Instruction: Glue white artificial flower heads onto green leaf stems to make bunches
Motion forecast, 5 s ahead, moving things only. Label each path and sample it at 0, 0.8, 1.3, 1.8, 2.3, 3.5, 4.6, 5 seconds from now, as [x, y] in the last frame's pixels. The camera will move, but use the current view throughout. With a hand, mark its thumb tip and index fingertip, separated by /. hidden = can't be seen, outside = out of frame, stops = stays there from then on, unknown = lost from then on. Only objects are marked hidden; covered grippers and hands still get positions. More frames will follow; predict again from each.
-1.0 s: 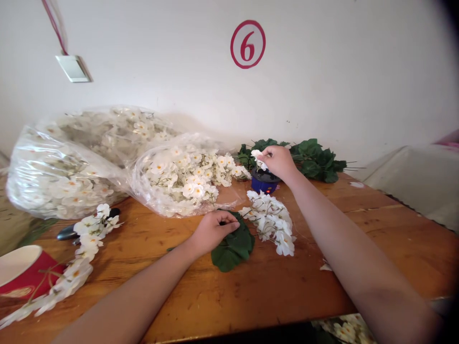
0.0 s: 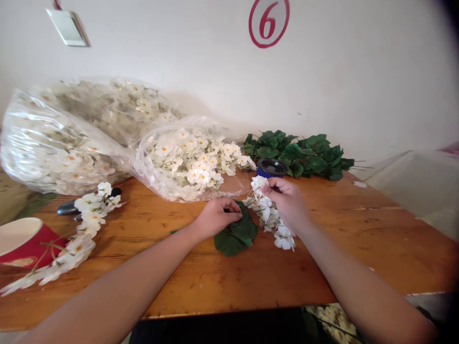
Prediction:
white flower head: [260, 186] [262, 188] [258, 187] [263, 197] [258, 199] hidden hidden hidden
right hand: [261, 188]/[264, 194] [264, 187]/[266, 193] [261, 192]/[264, 192] [258, 212]/[257, 213] [256, 214]/[254, 214] [318, 173]/[310, 174] [439, 190]/[400, 165] [354, 176]/[342, 172]

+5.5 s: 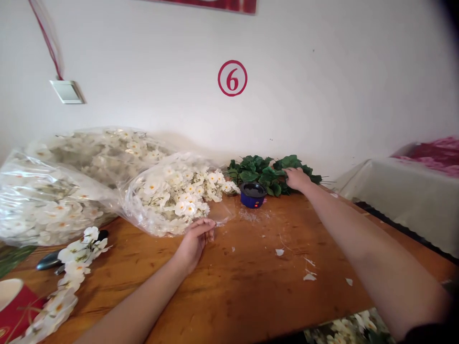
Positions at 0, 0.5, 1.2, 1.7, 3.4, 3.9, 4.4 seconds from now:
green leaf stem: [288, 172] [288, 170] [291, 136] [218, 218] [171, 205] [218, 268] [227, 278]
white flower head: hidden hidden hidden hidden [223, 205] [248, 208] [244, 220]
left hand: [214, 224]/[213, 226] [216, 225]/[215, 229] [217, 229]/[218, 230] [225, 232]/[229, 235] [196, 216]/[197, 220] [202, 268]/[203, 269] [227, 228]/[230, 220]
right hand: [289, 180]/[284, 171] [300, 164]/[300, 166] [285, 170]/[283, 172] [216, 284]/[223, 281] [217, 218]/[220, 187] [246, 201]/[247, 189] [243, 206]/[242, 196]

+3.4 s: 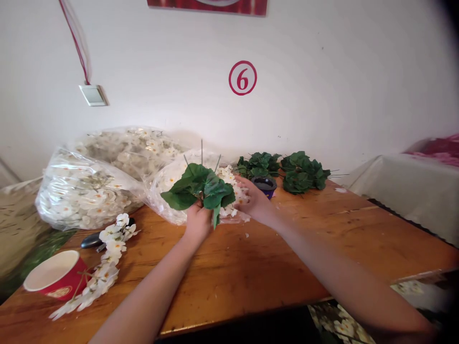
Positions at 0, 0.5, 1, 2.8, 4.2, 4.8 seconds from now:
green leaf stem: [199, 189] [237, 245] [246, 250] [251, 265] stops
white flower head: [238, 194] [262, 196] [259, 206] [233, 214] stops
left hand: [217, 202]/[217, 205] [223, 248]/[223, 248] [243, 213]/[245, 207] [245, 218]/[249, 213] [245, 219]/[250, 213] [238, 219]/[240, 222]
right hand: [234, 205]/[235, 179] [261, 190]/[260, 180] [258, 194]/[256, 186] [243, 217]/[245, 215] [245, 234]/[238, 198] [237, 220]/[239, 219]

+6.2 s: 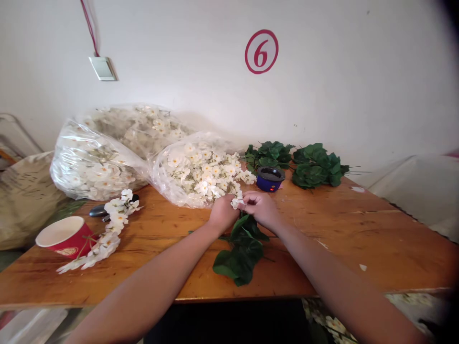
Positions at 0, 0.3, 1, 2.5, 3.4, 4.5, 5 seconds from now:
green leaf stem: [241, 250] [243, 233] [253, 235] [238, 236] [238, 232] stops
white flower head: [237, 200] [252, 188] [280, 177] [274, 157] [280, 187] [273, 197] [276, 205]
left hand: [237, 206]/[238, 207] [240, 199]/[234, 196] [261, 224]/[262, 211] [248, 214]/[250, 213] [246, 215]/[247, 212] [248, 213]/[249, 213] [251, 213]/[249, 214]
right hand: [235, 205]/[243, 209] [251, 191]/[254, 192] [280, 177]/[285, 179] [273, 158]/[277, 158] [280, 187]/[284, 187] [272, 197]/[273, 195] [270, 209]/[265, 197]

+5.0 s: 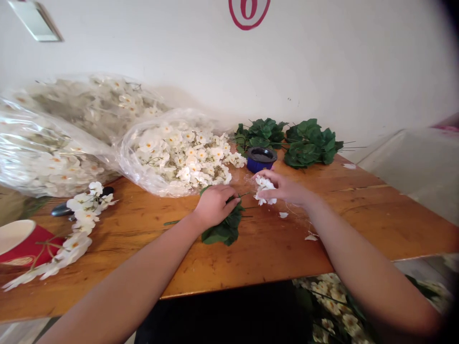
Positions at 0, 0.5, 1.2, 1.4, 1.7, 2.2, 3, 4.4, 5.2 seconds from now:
white flower head: [265, 190] [263, 194] [261, 199] [259, 198] [261, 193] [259, 196] [258, 194] [261, 186] [259, 189]
white flower head: hidden hidden hidden hidden hidden hidden [233, 156] [219, 185] [257, 150]
left hand: [239, 200]/[237, 201] [239, 200]/[236, 203] [239, 203]/[236, 207] [239, 203]/[236, 207] [239, 201]/[235, 204] [234, 202]/[232, 197] [223, 185]/[224, 179] [219, 192]/[219, 194] [249, 213]/[245, 212]
right hand: [259, 195]/[254, 182] [253, 195]/[256, 198] [251, 201]/[259, 203] [251, 202]/[259, 203] [255, 195]/[257, 194] [226, 178]/[216, 175] [238, 152]/[234, 153] [216, 194]/[211, 184] [257, 146]/[262, 152]

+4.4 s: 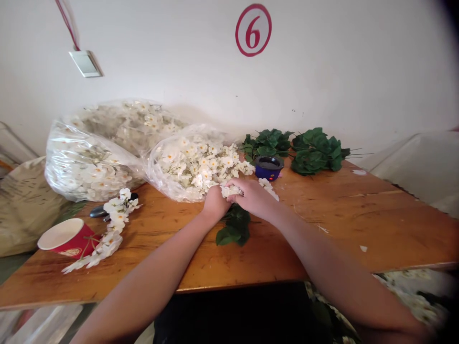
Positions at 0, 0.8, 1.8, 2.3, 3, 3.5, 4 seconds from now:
white flower head: [270, 190] [268, 193] [258, 189] stops
white flower head: [231, 190] [265, 158] [263, 148] [262, 150] [266, 147] [286, 127] [266, 178]
left hand: [231, 197]/[231, 198] [260, 216]/[256, 215] [246, 197]/[246, 201] [242, 193]/[243, 196] [243, 195]/[242, 200] [243, 195]/[241, 202] [244, 196]/[245, 201]
right hand: [229, 198]/[225, 188] [264, 155]/[269, 160] [265, 147]/[265, 150] [267, 149]/[264, 150] [268, 146]/[267, 148] [284, 127]/[292, 128] [267, 177]/[272, 179]

